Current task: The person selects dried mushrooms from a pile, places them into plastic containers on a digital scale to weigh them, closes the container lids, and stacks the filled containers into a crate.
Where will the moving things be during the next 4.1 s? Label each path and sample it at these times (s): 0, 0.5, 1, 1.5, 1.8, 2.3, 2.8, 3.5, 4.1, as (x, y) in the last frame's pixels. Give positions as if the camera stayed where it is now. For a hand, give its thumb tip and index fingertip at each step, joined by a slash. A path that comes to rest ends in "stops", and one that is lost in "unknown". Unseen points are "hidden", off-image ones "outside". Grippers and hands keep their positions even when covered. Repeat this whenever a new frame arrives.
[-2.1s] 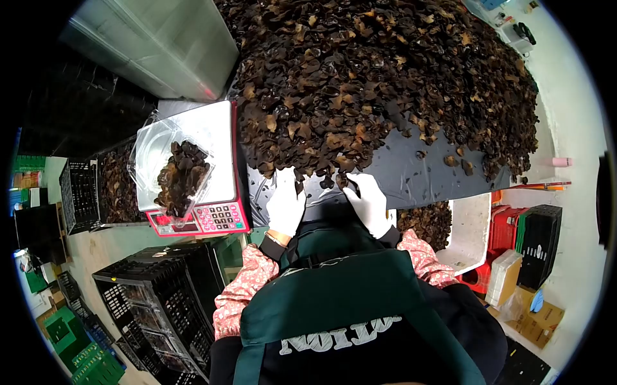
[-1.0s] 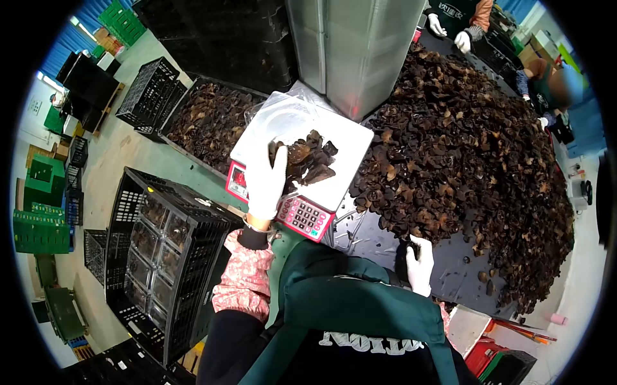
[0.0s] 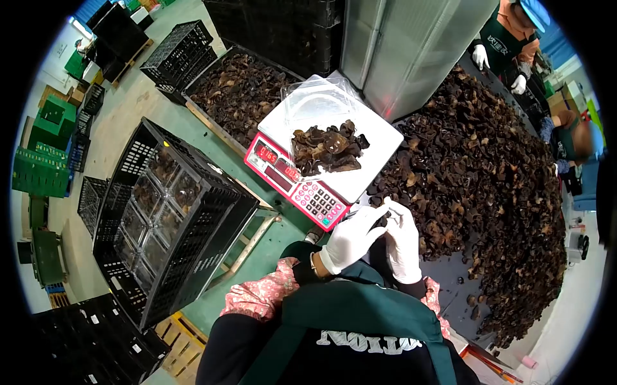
left hand: (382, 229)/(384, 206) (339, 159)/(333, 130) (314, 172)/(309, 164) (317, 158)/(308, 148) (305, 145)/(295, 130) (319, 151)/(320, 145) (364, 237)/(370, 232) (357, 240)/(364, 235) (274, 203)/(280, 195)
right hand: (391, 220)/(391, 204) (396, 165)/(398, 151) (355, 124)/(351, 113) (357, 148)/(353, 135) (371, 144)/(367, 133) (436, 214)/(434, 205) (378, 243)/(377, 238) (403, 223)/(403, 212) (422, 160)/(428, 144)

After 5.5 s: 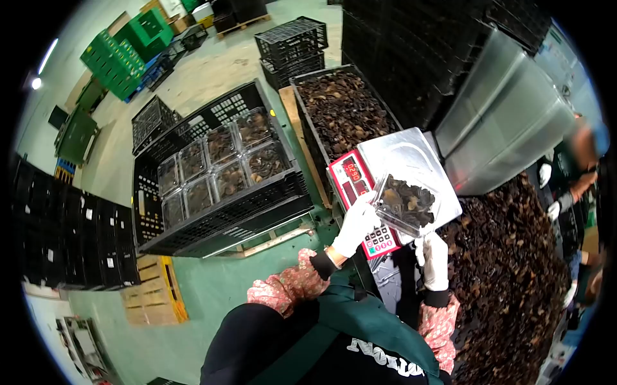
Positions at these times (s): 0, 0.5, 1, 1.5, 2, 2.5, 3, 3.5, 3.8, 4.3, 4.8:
clear plastic clamshell container: (405, 205) (270, 161) (242, 121) hidden hidden hidden hidden hidden hidden hidden hidden
clear plastic clamshell container: hidden hidden hidden hidden hidden hidden (415, 181) (422, 199) stops
left hand: (373, 206)/(375, 193) (239, 176)/(244, 159) (247, 112)/(233, 120) (530, 91)/(538, 88) (576, 118)/(570, 112) (558, 68)/(552, 60) (395, 192)/(393, 189) (445, 294)/(460, 283) (445, 300)/(465, 291) (435, 298)/(448, 298) (438, 303)/(457, 293)
right hand: (430, 234)/(420, 236) (303, 252)/(300, 224) (387, 255)/(385, 249) (402, 311)/(404, 308) (403, 346)/(402, 342) (413, 352)/(415, 348) (446, 349)/(453, 347) (450, 296)/(482, 288) (448, 310)/(456, 303) (446, 325)/(461, 314) (442, 311)/(471, 297)

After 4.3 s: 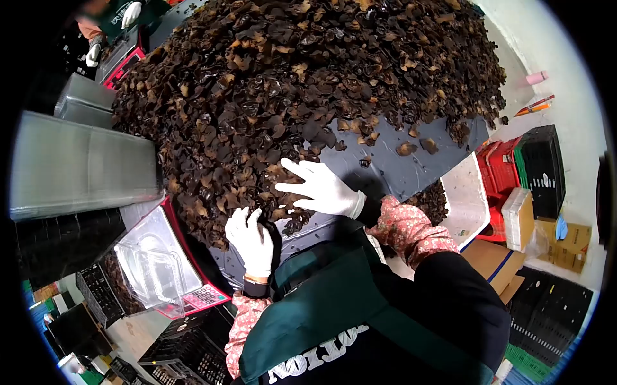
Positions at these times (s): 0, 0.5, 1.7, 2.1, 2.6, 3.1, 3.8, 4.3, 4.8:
clear plastic clamshell container: (157, 269) (157, 269) (149, 282) (146, 279) (156, 275) (156, 275) (156, 275) (156, 275) (149, 278)
handful of dark dried mushrooms: hidden hidden (152, 254) (159, 289) (162, 278) (162, 278) (162, 278) (162, 278) hidden
handful of dark dried mushrooms: hidden hidden hidden hidden hidden (267, 203) (278, 174) (160, 265) (152, 308)
left hand: (260, 225)/(257, 209) (266, 221)/(249, 199) (154, 306)/(140, 300) (162, 305)/(138, 291) (203, 274)/(196, 264) (245, 230)/(232, 219) (240, 243)/(230, 226) (232, 255)/(223, 248) (164, 310)/(148, 308)
right hand: (298, 202)/(279, 186) (279, 209)/(255, 172) (129, 266)/(128, 266) (165, 305)/(147, 296) (295, 244)/(279, 212) (278, 201)/(270, 194) (271, 152)/(262, 151) (145, 254)/(142, 256) (152, 314)/(146, 308)

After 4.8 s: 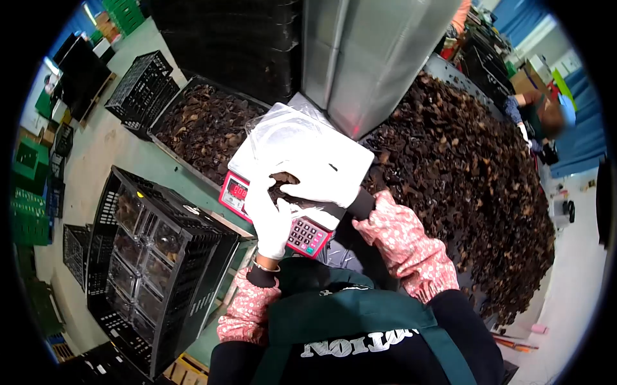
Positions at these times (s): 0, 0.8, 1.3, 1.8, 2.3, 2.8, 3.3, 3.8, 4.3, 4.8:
clear plastic clamshell container: (289, 164) (291, 163) (301, 171) stops
brown dried mushroom piece: hidden hidden hidden hidden hidden (388, 230) (335, 259) (332, 255) (391, 250) hidden
left hand: (277, 199)/(271, 179) (299, 186)/(288, 155) (298, 194)/(296, 175) (378, 242)/(385, 227) (392, 236)/(384, 230) (386, 229)/(390, 235) (334, 265)/(337, 263) (328, 258)/(329, 263) (385, 251)/(385, 261) (358, 257)/(358, 266)
right hand: (282, 191)/(271, 176) (308, 177)/(303, 163) (446, 230)/(437, 225) (387, 253)/(393, 240) (425, 250)/(426, 245) (428, 248)/(423, 241) (364, 194)/(361, 184) (374, 176)/(366, 173) (397, 254)/(397, 238) (443, 322)/(449, 318)

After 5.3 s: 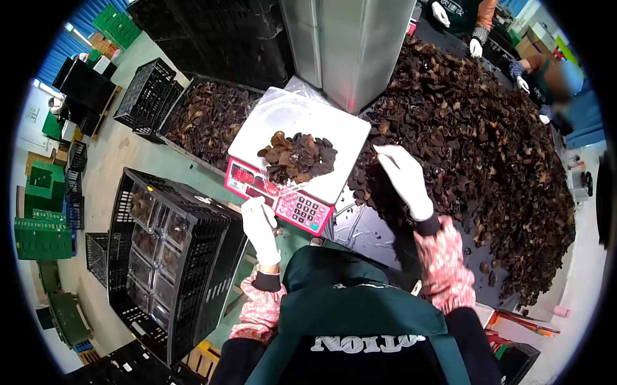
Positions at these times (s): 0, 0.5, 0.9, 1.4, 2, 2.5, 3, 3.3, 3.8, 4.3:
clear plastic clamshell container: (297, 151) (291, 145) (301, 158) (306, 165) (151, 266) (136, 243) hidden hidden hidden hidden
left hand: (255, 202)/(263, 200) (269, 187)/(262, 168) (262, 182)/(266, 172) (273, 196)/(268, 177) (138, 294)/(137, 279) (122, 235)/(119, 244) outside outside outside (286, 168)/(281, 166)
right hand: (382, 159)/(380, 151) (319, 81)/(308, 85) (342, 162)/(346, 153) (346, 171)/(343, 182) (230, 299)/(213, 286) (324, 225)/(319, 222) (388, 249)/(390, 245) (422, 268)/(423, 263) (433, 274)/(433, 269) (449, 254)/(452, 247)

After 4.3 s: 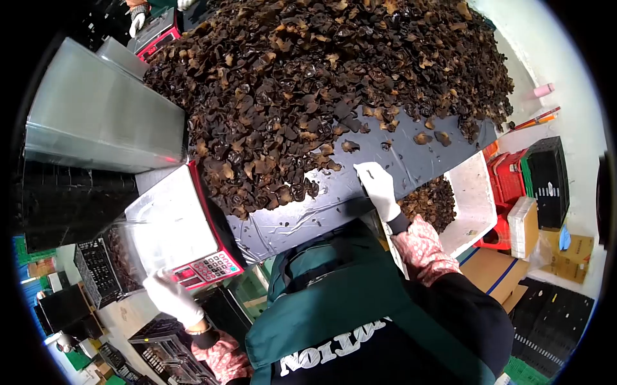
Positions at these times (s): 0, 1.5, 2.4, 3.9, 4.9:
handful of dark dried mushrooms: hidden (290, 157) (300, 126) (168, 248) (168, 248)
left hand: (161, 271)/(158, 273) (271, 206)/(260, 197) (277, 209)/(277, 199) (270, 210)/(265, 199) (301, 176)/(296, 172)
right hand: (360, 174)/(356, 165) (297, 152)/(292, 149) (291, 122)/(289, 116) (299, 201)/(288, 160) (320, 137)/(313, 126)

